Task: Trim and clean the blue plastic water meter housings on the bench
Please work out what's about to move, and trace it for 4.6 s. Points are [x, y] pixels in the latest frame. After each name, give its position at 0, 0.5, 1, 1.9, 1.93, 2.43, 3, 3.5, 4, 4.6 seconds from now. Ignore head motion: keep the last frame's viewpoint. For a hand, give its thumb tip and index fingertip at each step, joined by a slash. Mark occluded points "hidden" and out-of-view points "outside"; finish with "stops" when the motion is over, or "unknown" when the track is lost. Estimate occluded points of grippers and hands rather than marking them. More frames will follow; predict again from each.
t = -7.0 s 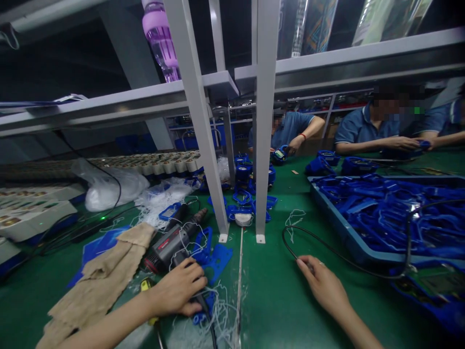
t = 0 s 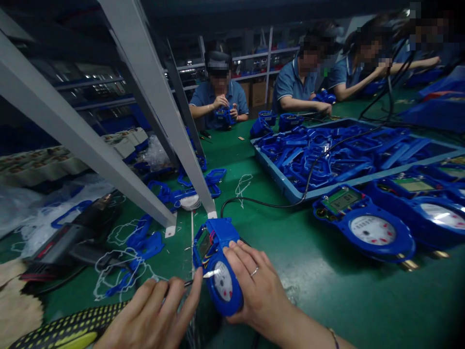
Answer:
yellow and black screwdriver: hidden [72, 332] [76, 348] [70, 335] [71, 331] [74, 323] [74, 331] [101, 322] [125, 313] [128, 313]
blue water meter: [217, 266] [218, 264] [217, 266] [217, 263] [217, 263] [218, 261] [218, 260] [222, 254] stops
right hand: [229, 318]/[224, 251] [221, 318]/[221, 256] [218, 305]/[217, 264] [223, 316]/[219, 256] [223, 316]/[220, 255] [222, 316]/[220, 256] [224, 305]/[224, 247] [233, 283]/[232, 237] [227, 282]/[235, 236] [225, 279]/[236, 234]

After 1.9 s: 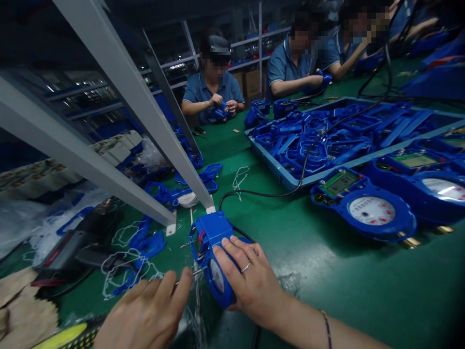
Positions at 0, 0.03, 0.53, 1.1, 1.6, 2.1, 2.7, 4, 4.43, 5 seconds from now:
yellow and black screwdriver: [71, 336] [72, 333] [74, 326] [74, 333] [100, 322] [127, 312] [130, 312] [139, 336] outside outside
blue water meter: [214, 257] [215, 257] [215, 256] [216, 254] [219, 248] [217, 248] [219, 248] [219, 244] [219, 244] [210, 257]
left hand: [156, 298]/[186, 280] [157, 297]/[186, 280] [162, 292]/[190, 276] [166, 288]/[192, 272] [187, 268]/[201, 260] [196, 265]/[208, 253] [200, 265]/[211, 251] [203, 266]/[214, 258] unknown
right hand: [225, 307]/[215, 250] [225, 307]/[215, 249] [224, 307]/[215, 250] [225, 296]/[219, 241] [232, 275]/[226, 231] [225, 274]/[229, 229] [224, 272]/[230, 227] [216, 272]/[233, 228] [217, 270]/[230, 229] [219, 287]/[225, 237]

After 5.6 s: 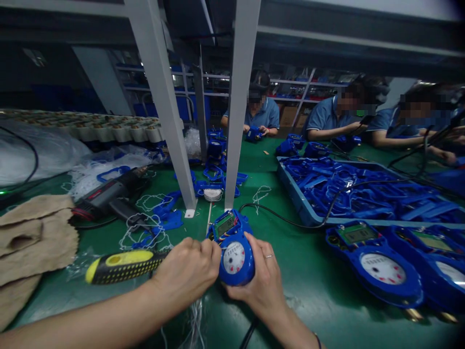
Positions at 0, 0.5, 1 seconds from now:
blue water meter: [232, 248] [239, 245] [249, 272]
right hand: [231, 277]/[247, 235] [240, 278]/[255, 232] [253, 314]/[268, 253]

